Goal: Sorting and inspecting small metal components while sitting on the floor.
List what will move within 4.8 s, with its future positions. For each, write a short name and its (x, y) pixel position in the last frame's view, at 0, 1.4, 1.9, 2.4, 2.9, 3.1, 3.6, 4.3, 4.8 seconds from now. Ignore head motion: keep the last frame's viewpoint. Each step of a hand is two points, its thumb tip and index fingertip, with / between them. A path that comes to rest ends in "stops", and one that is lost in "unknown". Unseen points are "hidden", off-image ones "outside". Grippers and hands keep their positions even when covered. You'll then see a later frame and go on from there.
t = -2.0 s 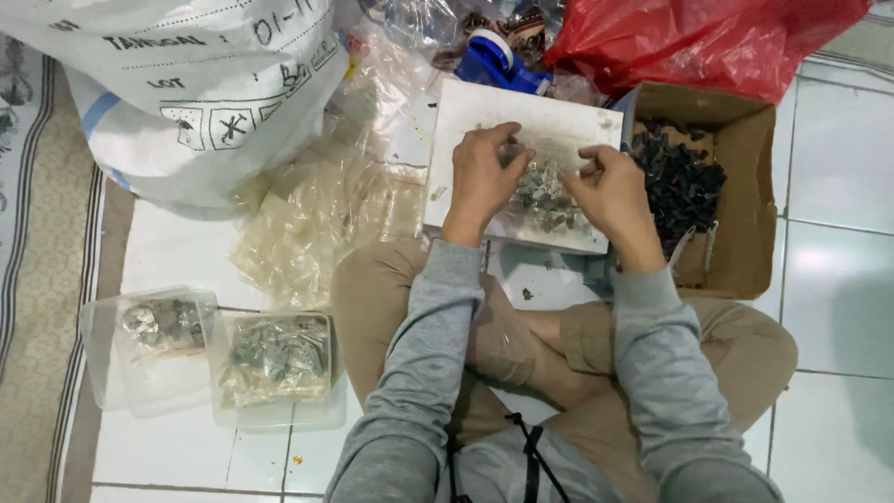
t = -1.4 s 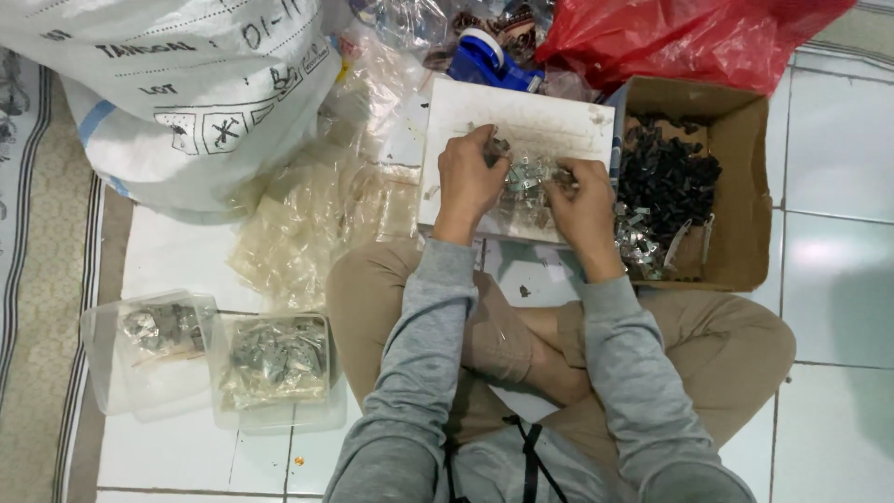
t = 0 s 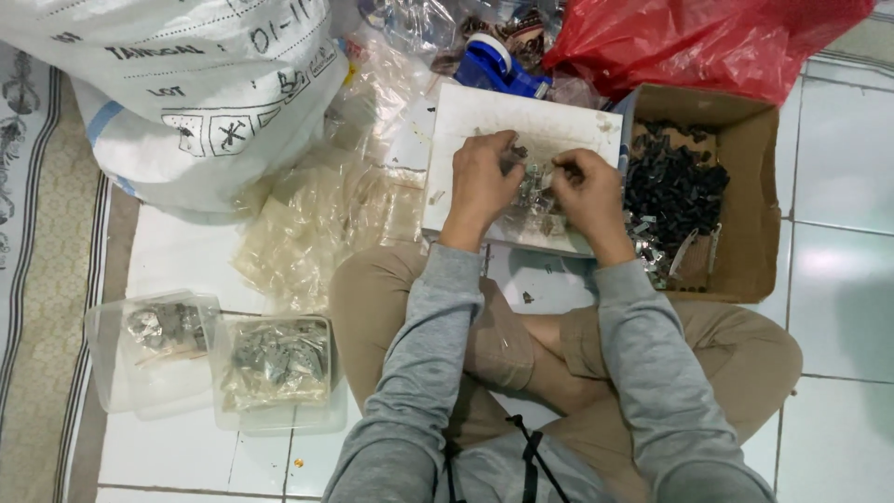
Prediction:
small clear plastic bag of metal parts: (534, 186) (525, 190) (521, 179) (524, 186) (525, 188) (525, 187) (537, 184) (516, 181) (520, 185)
right hand: (557, 172)/(554, 162) (528, 154)/(522, 142) (515, 189)/(524, 149) (530, 191)/(539, 160) (533, 187)/(532, 172) (536, 185)/(534, 174) (562, 145)/(561, 137) (536, 123)/(530, 114) (542, 136)/(537, 122)

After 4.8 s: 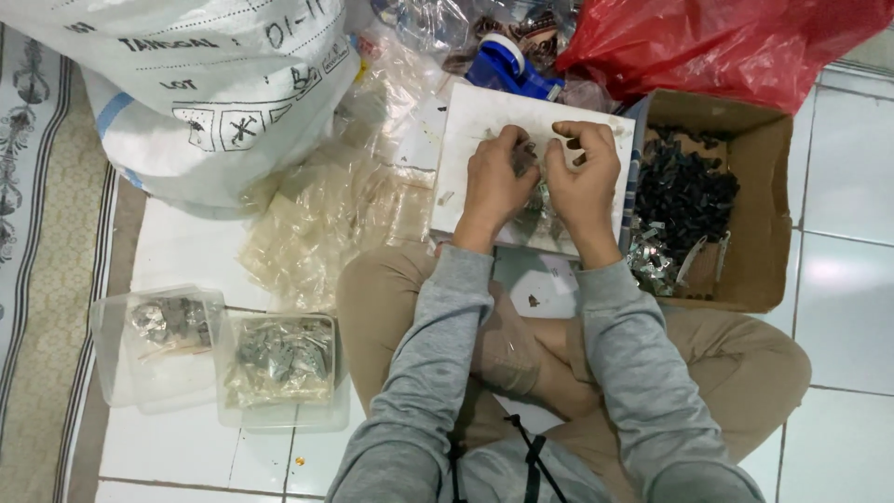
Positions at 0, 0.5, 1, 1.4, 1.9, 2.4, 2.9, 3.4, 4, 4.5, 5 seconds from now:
left hand: (538, 170)/(526, 142) (527, 166)/(517, 151) (522, 168)/(509, 155) (526, 173)/(515, 151) (533, 171)/(523, 153) (537, 176)/(523, 153) (535, 173)/(525, 153) (530, 166)/(521, 143) (532, 171)/(521, 148) (535, 172)/(525, 148) (524, 179)/(519, 122)
right hand: (559, 141)/(554, 127) (570, 161)/(580, 147) (556, 189)/(561, 166) (556, 208)/(537, 178) (557, 196)/(552, 187) (555, 146)/(548, 135) (546, 140)/(535, 128) (545, 190)/(556, 169) (554, 181)/(553, 171) (553, 147)/(557, 141) (538, 184)/(545, 158)

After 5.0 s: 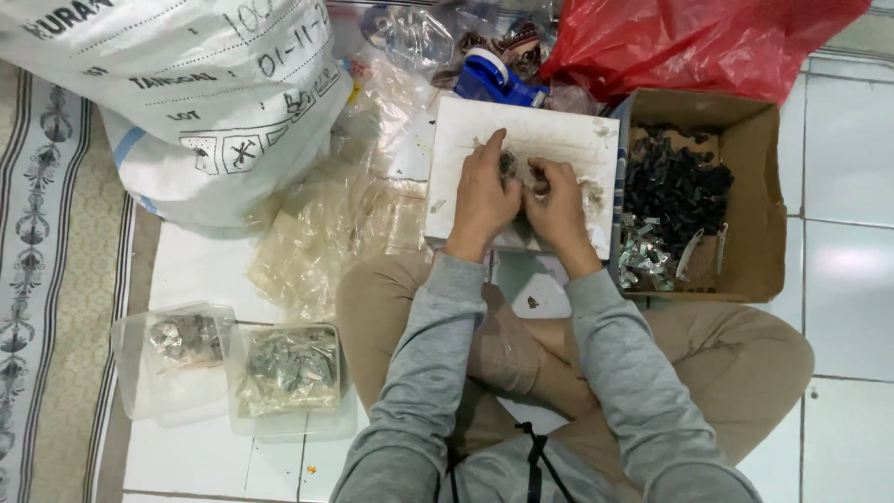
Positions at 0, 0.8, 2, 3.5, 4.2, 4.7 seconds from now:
small clear plastic bag of metal parts: (522, 184) (528, 192) (530, 183) (541, 191) stops
left hand: (510, 182)/(502, 128) (500, 162)/(503, 150) (507, 168)/(514, 157) (521, 168)/(521, 163) stops
right hand: (528, 187)/(533, 161) (549, 214)/(547, 192) (539, 138)/(543, 132) (581, 215)/(586, 203) (544, 149)/(539, 142) (567, 166)/(555, 158)

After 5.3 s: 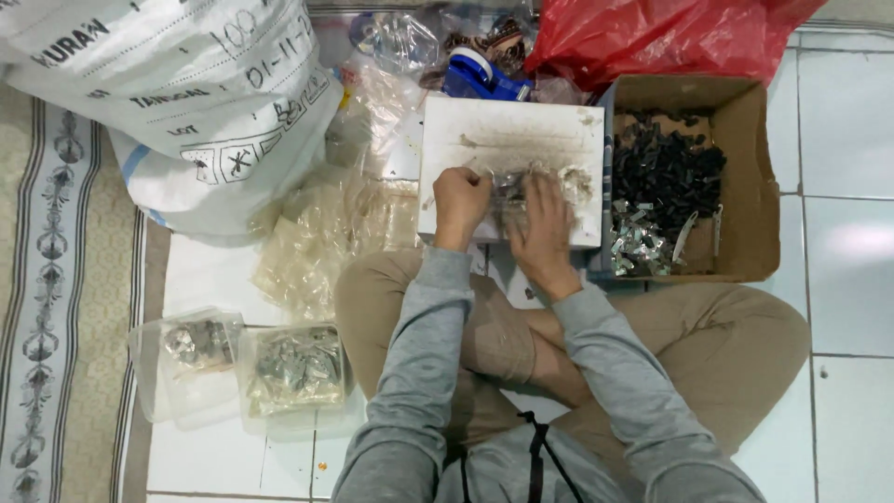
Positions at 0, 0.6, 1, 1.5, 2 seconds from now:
right hand: (509, 216)/(524, 176) (490, 224)/(504, 178) (509, 206)/(532, 166) (541, 189)/(542, 170) (513, 206)/(552, 166)

